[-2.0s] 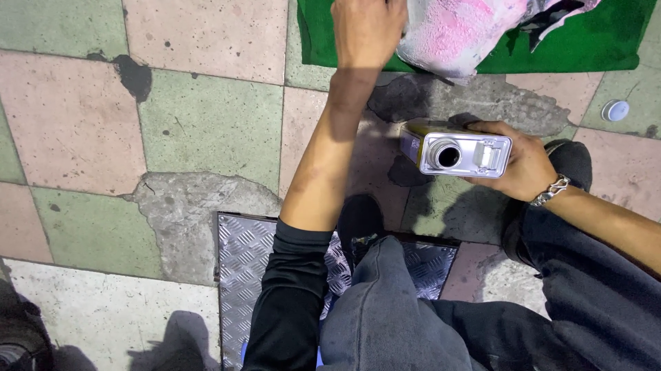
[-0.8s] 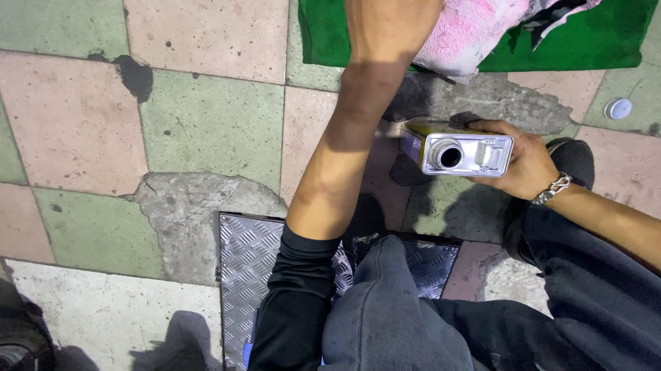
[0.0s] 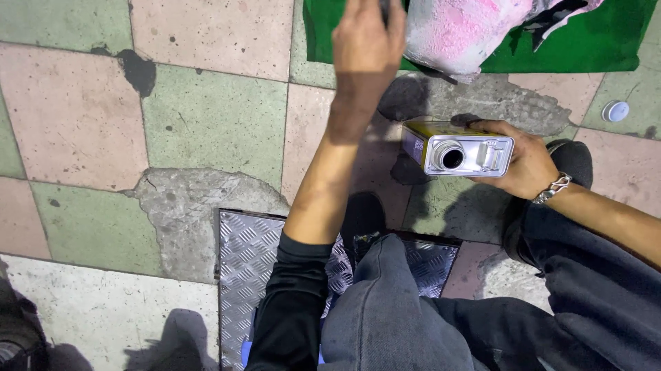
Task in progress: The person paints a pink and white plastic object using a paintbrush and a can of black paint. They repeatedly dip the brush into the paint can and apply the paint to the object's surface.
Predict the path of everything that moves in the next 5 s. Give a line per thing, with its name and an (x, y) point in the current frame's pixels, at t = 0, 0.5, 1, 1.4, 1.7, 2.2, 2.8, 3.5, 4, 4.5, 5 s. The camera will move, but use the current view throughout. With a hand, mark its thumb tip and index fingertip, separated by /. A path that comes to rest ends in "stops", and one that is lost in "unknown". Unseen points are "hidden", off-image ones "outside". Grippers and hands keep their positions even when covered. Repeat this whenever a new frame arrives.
rectangular metal can with yellow label: (461, 151) (459, 154) (507, 161) (509, 144) (511, 152) (493, 134) (423, 84) (373, 50) outside outside outside
paintbrush with black handle: hidden (365, 77) (347, 112) (348, 122) (330, 120) outside outside outside outside outside outside
left hand: (395, 2)/(387, 4) (344, 73)/(345, 68) (307, 115)/(311, 112) (303, 133)/(307, 130) (275, 114)/(275, 113) outside outside outside outside outside outside
right hand: (470, 178)/(476, 127) (465, 180)/(478, 132) (503, 193)/(536, 150) (507, 170)/(529, 120) (514, 169)/(528, 120) (503, 158)/(515, 102) (408, 124)/(472, 68) (353, 82)/(413, 44) (329, 25)/(396, 2) (331, 21)/(398, 2) (325, 12)/outside

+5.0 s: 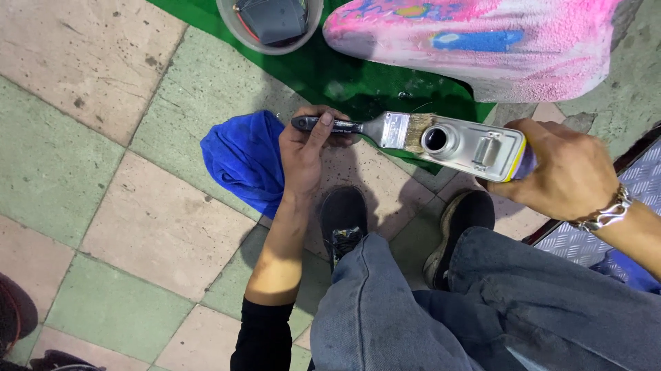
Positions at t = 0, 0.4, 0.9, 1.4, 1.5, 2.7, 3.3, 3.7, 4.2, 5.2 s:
rectangular metal can with yellow label: (477, 148) (473, 150) (477, 142) (462, 135) (461, 136) (458, 148) stops
paintbrush with black handle: (367, 128) (364, 128) (367, 112) outside outside (363, 60) (371, 70) (339, 37) (378, 30) (365, 64)
left hand: (327, 116)/(333, 117) (326, 118)/(329, 118) (325, 100)/(329, 98) outside outside/(371, 0) (366, 84)/(361, 73) (374, 108)/(386, 95) (351, 61)/(353, 45) (391, 59)/(394, 39) (374, 71)/(362, 60)
right hand: (490, 184)/(512, 130) (487, 193)/(510, 131) (488, 179)/(511, 128) (458, 165)/(488, 130) (457, 165)/(486, 129) (448, 168)/(477, 134) (449, 166)/(474, 138) (446, 165)/(478, 133) (451, 176)/(478, 133) (450, 173)/(480, 135)

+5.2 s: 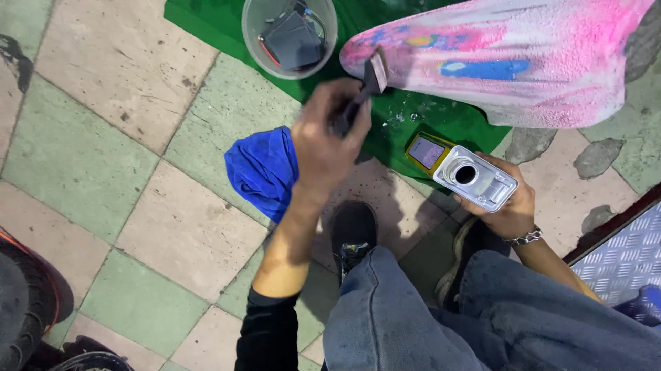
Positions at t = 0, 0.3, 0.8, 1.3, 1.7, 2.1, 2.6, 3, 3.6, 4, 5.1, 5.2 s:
paintbrush with black handle: (360, 95) (392, 45) (396, 53) (369, 78) (365, 61) (346, 55) (346, 55) (374, 43) (434, 116) (455, 119) (465, 105) (457, 111)
left hand: (369, 101)/(358, 91) (396, 18)/(394, 21) (423, 25)/(390, 32) (382, 60)/(370, 70) (376, 35)/(354, 58) (360, 18)/(340, 50) (357, 24)/(332, 43) (395, 14)/(374, 23) (444, 135)/(444, 117) (458, 126)/(468, 113) (463, 120)/(472, 107) (460, 114)/(467, 103)

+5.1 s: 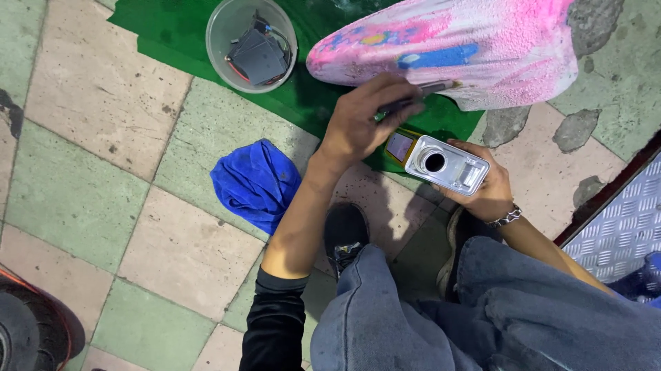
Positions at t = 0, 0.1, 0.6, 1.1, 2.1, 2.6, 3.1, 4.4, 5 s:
paintbrush with black handle: (415, 97) (407, 103) (379, 77) (324, 101) (304, 88) (281, 96) (306, 75) (460, 58) (543, 18)
left hand: (417, 111)/(422, 98) (411, 106)/(414, 95) (359, 75)/(357, 66) (299, 105)/(302, 98) (279, 91)/(283, 87) (268, 99)/(271, 94) (316, 88)/(312, 75) (447, 95)/(447, 79) (510, 32)/(504, 21)
right hand: (434, 182)/(459, 147) (434, 182)/(459, 148) (435, 190)/(456, 145) (431, 182)/(455, 144) (433, 184)/(456, 149) (433, 184)/(456, 148) (434, 183)/(456, 148) (442, 185)/(457, 143) (446, 188)/(464, 141)

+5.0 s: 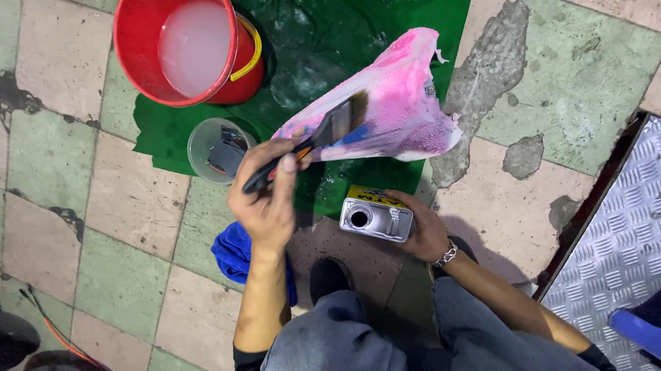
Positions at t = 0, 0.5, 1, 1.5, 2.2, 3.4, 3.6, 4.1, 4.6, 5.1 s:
rectangular metal can with yellow label: (377, 214) (375, 215) (421, 210) (425, 208) (424, 210) (421, 217) (421, 215) (400, 203) stops
paintbrush with black handle: (313, 139) (281, 198) (303, 209) (317, 211) (325, 209) (328, 211) (329, 209) (312, 138) (401, 5) outside
left hand: (286, 155)/(288, 146) (246, 208)/(257, 203) (268, 211)/(278, 207) (284, 208)/(296, 207) (295, 205)/(306, 203) (300, 207)/(311, 203) (301, 204)/(310, 202) (275, 135)/(288, 138) outside/(407, 2) unknown
right hand: (382, 236)/(388, 194) (386, 235)/(388, 198) (428, 231)/(439, 195) (438, 231)/(452, 195) (439, 241)/(452, 194) (438, 249)/(449, 205) (440, 246)/(450, 199) (409, 226)/(420, 188) (404, 229)/(413, 186) (406, 227)/(419, 185)

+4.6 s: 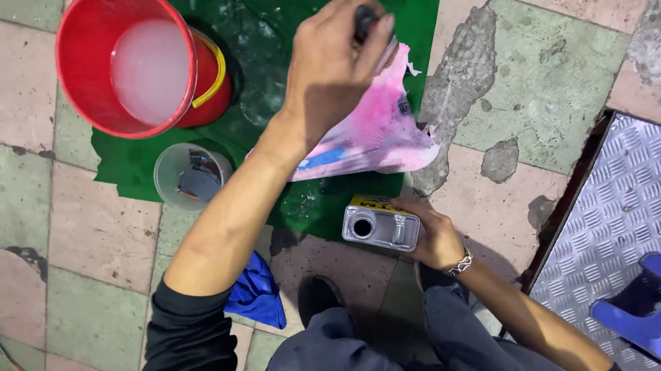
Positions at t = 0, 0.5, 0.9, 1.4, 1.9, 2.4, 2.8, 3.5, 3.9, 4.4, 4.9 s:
rectangular metal can with yellow label: (381, 224) (385, 222) (388, 222) (388, 227) (390, 231) (368, 206) (403, 233) (405, 234) (390, 229) (385, 232) (379, 232)
paintbrush with black handle: (370, 31) (429, 17) (474, 6) (373, 74) (399, 177) (442, 214) (424, 198) (420, 200) (345, 228) (272, 254) (272, 257)
right hand: (391, 245)/(396, 202) (393, 244)/(403, 200) (395, 241)/(402, 203) (393, 247)/(402, 204) (395, 244)/(400, 204) (398, 242)/(408, 211) (394, 244)/(404, 206) (395, 244)/(402, 207) (393, 245)/(401, 203) (393, 248)/(395, 212) (395, 254)/(398, 217)

